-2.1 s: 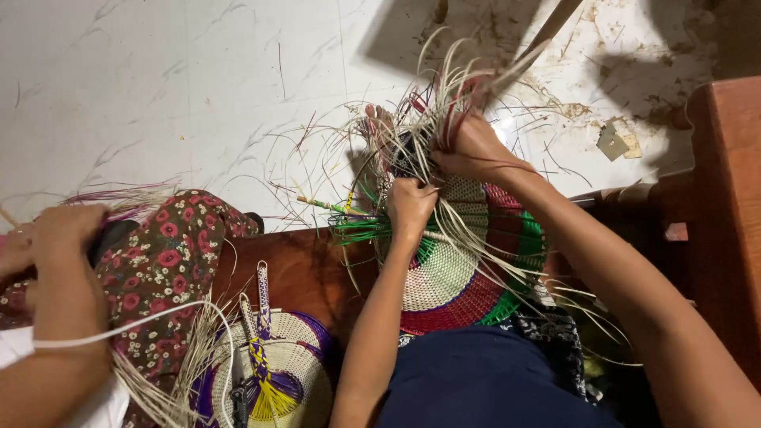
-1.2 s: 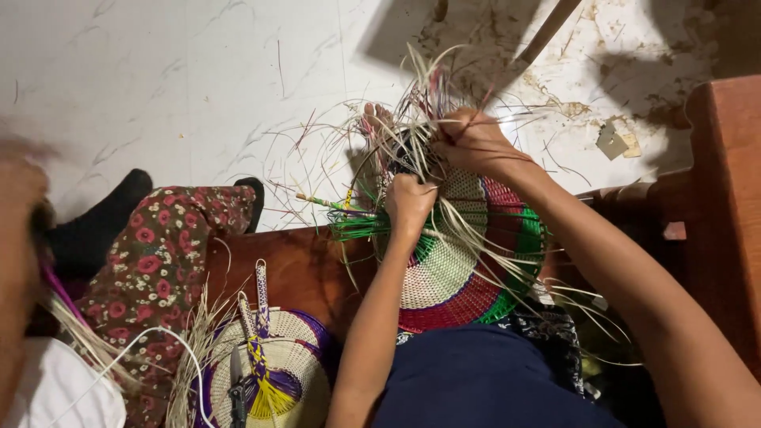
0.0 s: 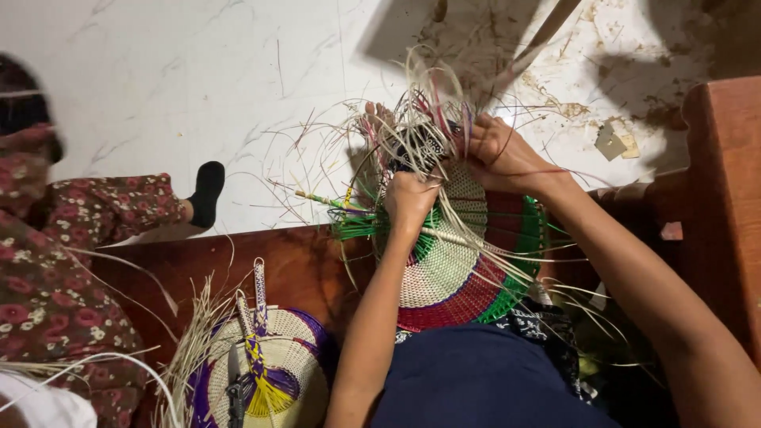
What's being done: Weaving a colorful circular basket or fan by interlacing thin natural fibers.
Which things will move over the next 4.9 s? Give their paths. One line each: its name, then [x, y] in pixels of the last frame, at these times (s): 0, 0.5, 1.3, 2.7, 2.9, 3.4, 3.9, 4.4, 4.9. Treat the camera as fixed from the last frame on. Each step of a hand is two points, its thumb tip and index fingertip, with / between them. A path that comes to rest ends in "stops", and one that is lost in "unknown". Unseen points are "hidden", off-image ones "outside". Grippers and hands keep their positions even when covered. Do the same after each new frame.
right hand: [460, 163]/[468, 160] [438, 146]/[449, 136] [435, 147]/[452, 140] [460, 175]/[466, 179] [447, 154]/[450, 149] [440, 141]/[456, 141] [430, 138]/[444, 132] [452, 154]/[449, 149] [454, 155]/[457, 155]

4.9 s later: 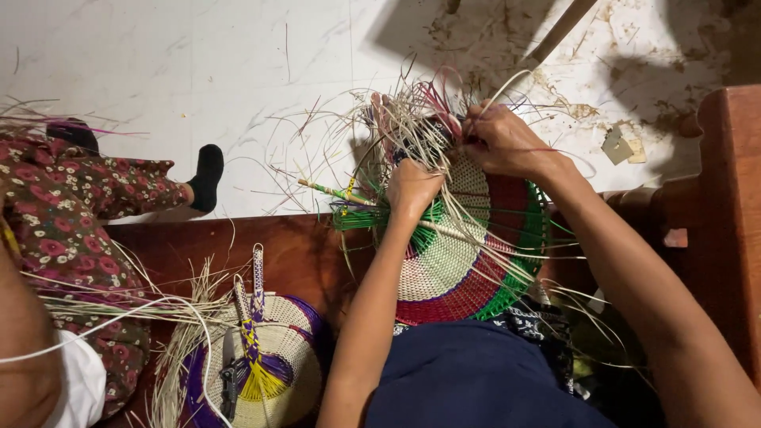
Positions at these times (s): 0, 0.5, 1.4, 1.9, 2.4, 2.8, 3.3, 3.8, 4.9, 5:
left hand: [445, 172]/[433, 186] [439, 174]/[435, 185] [444, 172]/[433, 181] [442, 172]/[431, 183] [446, 164]/[438, 181] [447, 165]/[434, 177] [445, 166]/[434, 180] [444, 171]/[433, 185] [436, 166]/[433, 190] [430, 161]/[429, 194]
right hand: [463, 147]/[466, 148] [448, 142]/[464, 134] [449, 138]/[448, 132] [456, 134]/[456, 123] [460, 160]/[473, 154] [448, 134]/[458, 134] [460, 141]/[468, 135] [456, 145]/[455, 130] [439, 192]/[434, 126] [449, 193]/[441, 125]

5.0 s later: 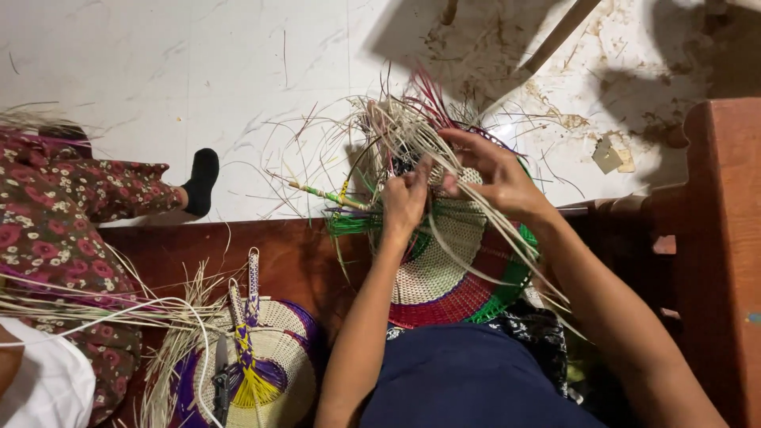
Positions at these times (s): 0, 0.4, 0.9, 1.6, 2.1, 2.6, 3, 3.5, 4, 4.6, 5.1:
red, green and cream woven fan: [452, 226] [454, 227] [455, 227] [455, 224] [457, 223] [455, 224] [452, 225] [455, 224] [457, 225] [456, 226] [473, 223]
left hand: [427, 167]/[425, 201] [439, 177]/[431, 200] [452, 165]/[437, 197] [454, 168]/[435, 193] [452, 156]/[430, 190] [453, 155]/[431, 190] [431, 179]/[418, 198] [418, 200]/[408, 221] [412, 211]/[409, 225] [359, 273]/[357, 269] [461, 158]/[442, 153]
right hand: [446, 199]/[438, 133] [462, 219]/[448, 168] [454, 167]/[445, 143] [446, 162]/[435, 150] unknown

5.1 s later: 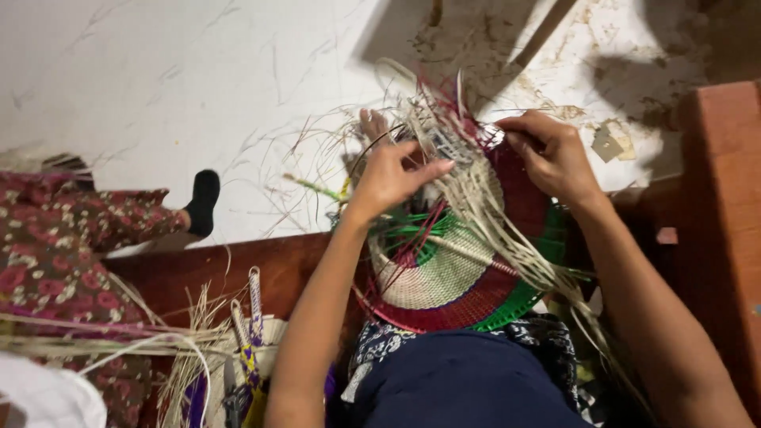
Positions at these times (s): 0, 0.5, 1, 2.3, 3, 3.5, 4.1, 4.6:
red, green and cream woven fan: [464, 231] [466, 228] [456, 216] [454, 221] stops
left hand: [445, 168]/[428, 163] [494, 169]/[460, 180] [485, 145]/[480, 152] [466, 164]/[461, 159] [481, 163]/[458, 168] [469, 159]/[463, 162] [485, 165]/[456, 168] [484, 159]/[458, 178]
right hand: [509, 134]/[498, 123] [518, 154]/[511, 136] [483, 162]/[489, 153] [472, 153]/[483, 147] [489, 151]/[491, 151] [476, 150]/[485, 148] [479, 164]/[485, 159] [475, 140]/[480, 139]

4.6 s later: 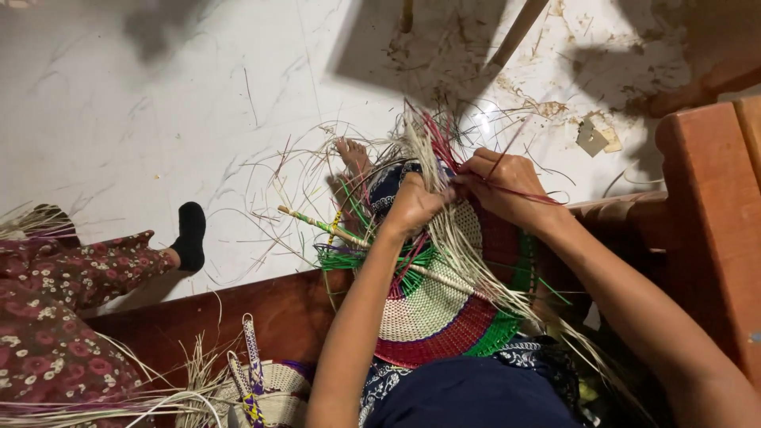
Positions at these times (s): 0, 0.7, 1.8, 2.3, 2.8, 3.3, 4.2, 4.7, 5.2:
left hand: [470, 190]/[446, 210] [470, 198]/[448, 200] [463, 182]/[456, 181] [459, 172]/[445, 191] [463, 180]/[457, 184] [458, 187]/[442, 184] [463, 189]/[452, 188] [466, 183]/[456, 185] [470, 181]/[454, 188]
right hand: [458, 177]/[463, 175] [478, 180]/[480, 181] [468, 189]/[464, 177] [464, 162]/[463, 155] [449, 178]/[452, 172] [461, 191]/[463, 187] [471, 183]/[469, 180] [457, 163]/[449, 148] [464, 192]/[463, 180]

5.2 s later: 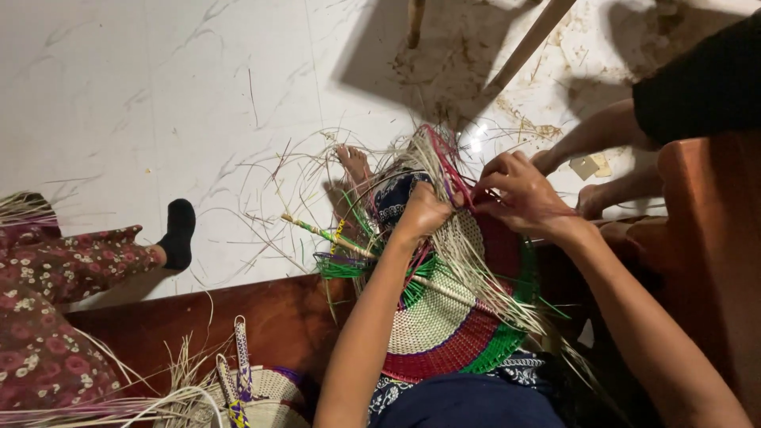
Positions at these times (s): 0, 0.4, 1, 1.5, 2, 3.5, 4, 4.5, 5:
red, green and cream woven fan: [444, 278] [445, 270] [450, 258] [456, 246] [456, 230] [449, 248] [448, 238] [445, 236] [437, 239]
left hand: [481, 197]/[464, 203] [473, 197]/[464, 199] [474, 179]/[462, 187] [471, 203]/[466, 205] [471, 190]/[468, 190] [457, 211]/[456, 216] [459, 203]/[458, 206] [464, 204]/[458, 211] [448, 206]/[430, 192]
right hand: [477, 207]/[477, 195] [472, 171]/[472, 165] [472, 191]/[475, 186] [478, 162]/[480, 163] [494, 168]/[489, 167] [478, 149]/[478, 146] [483, 162]/[478, 160] [467, 145]/[456, 137] [474, 161]/[473, 156]

